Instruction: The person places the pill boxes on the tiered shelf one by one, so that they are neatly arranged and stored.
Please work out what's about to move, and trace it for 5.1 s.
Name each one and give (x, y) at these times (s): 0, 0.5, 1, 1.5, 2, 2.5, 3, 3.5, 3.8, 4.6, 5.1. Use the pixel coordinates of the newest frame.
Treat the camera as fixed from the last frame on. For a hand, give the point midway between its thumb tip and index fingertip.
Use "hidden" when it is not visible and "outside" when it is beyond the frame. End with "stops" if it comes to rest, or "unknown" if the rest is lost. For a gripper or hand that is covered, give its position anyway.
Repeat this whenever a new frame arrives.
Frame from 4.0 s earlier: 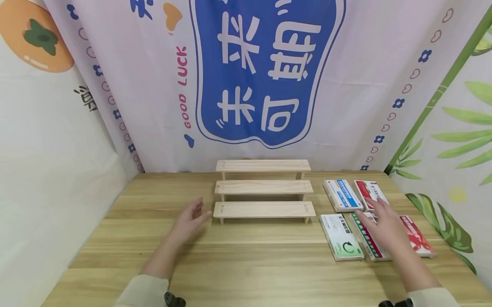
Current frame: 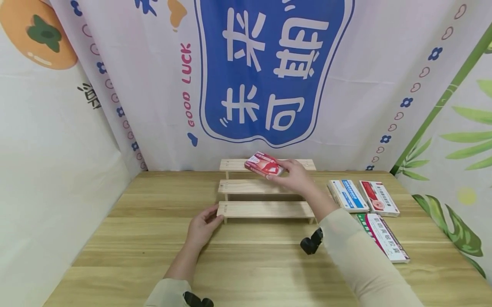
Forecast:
red pill box: (265, 165) (263, 164) (255, 161) (249, 161) stops
right hand: (266, 168) (269, 165) (263, 163) (256, 161) (256, 161) (279, 164) (313, 173) (349, 197) (365, 213) (378, 245) (379, 248)

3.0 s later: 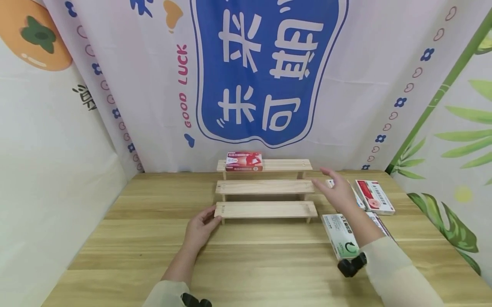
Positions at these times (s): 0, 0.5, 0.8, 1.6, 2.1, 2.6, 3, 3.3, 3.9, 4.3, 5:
white pill box with magenta and green stripes: (379, 226) (379, 226) (379, 226) (378, 236) (378, 235) (381, 227) (370, 204) (351, 191) (313, 173) (294, 169) (289, 165)
right hand: (310, 173) (345, 196) (361, 211) (374, 243) (376, 246) (380, 237) (368, 216) (351, 201) (312, 181) (296, 177) (301, 169)

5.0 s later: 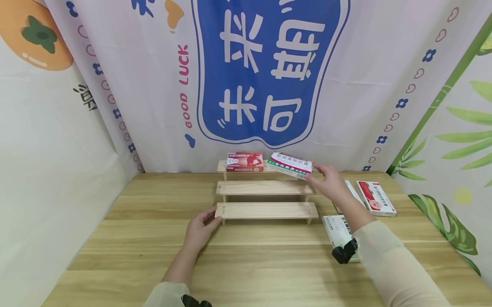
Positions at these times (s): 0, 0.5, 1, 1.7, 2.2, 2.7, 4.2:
white and light green pill box: (340, 235) (340, 235) (340, 235) (340, 235) (340, 235) (342, 237) (322, 206)
right hand: (302, 170) (301, 165) (302, 161) (327, 196) (334, 227) (334, 243) (324, 214)

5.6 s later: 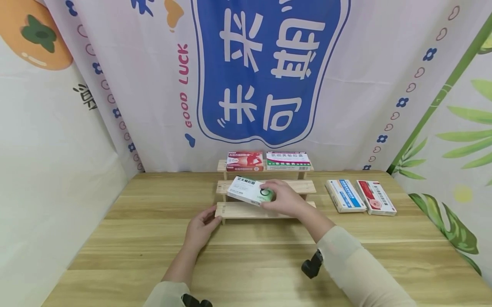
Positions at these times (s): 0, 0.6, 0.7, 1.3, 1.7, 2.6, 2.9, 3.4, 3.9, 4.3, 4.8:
right hand: (253, 195) (255, 189) (254, 188) (254, 185) (266, 185) (352, 195) (367, 201) (369, 205) (374, 208) (377, 209) (377, 199)

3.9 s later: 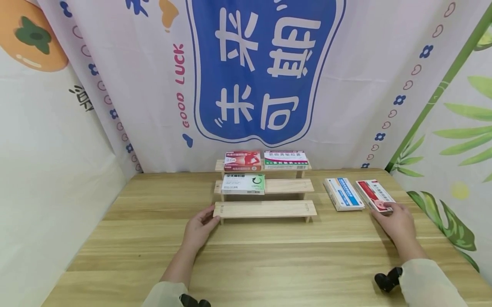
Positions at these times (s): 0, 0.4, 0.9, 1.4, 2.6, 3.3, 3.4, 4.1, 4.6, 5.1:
white and red pill box: (377, 196) (377, 197) (375, 187) (353, 179) (294, 194) (290, 188) stops
right hand: (372, 207) (375, 207) (375, 197) (360, 192) (305, 202) (299, 192) (300, 190) (304, 186) (331, 191) (338, 200)

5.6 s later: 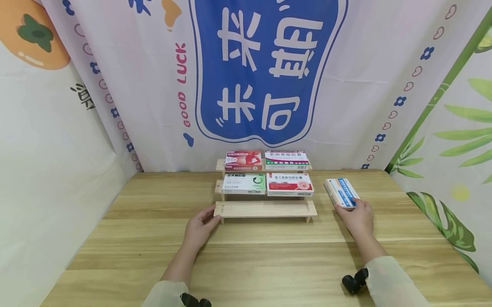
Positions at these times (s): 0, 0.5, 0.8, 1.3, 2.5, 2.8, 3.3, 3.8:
white and blue pill box: (343, 194) (348, 190) (349, 185) (326, 181) (262, 217) (258, 216) (254, 211) hidden
right hand: (339, 202) (346, 199) (349, 195) (332, 194) (271, 223) (267, 221) (264, 217) unknown

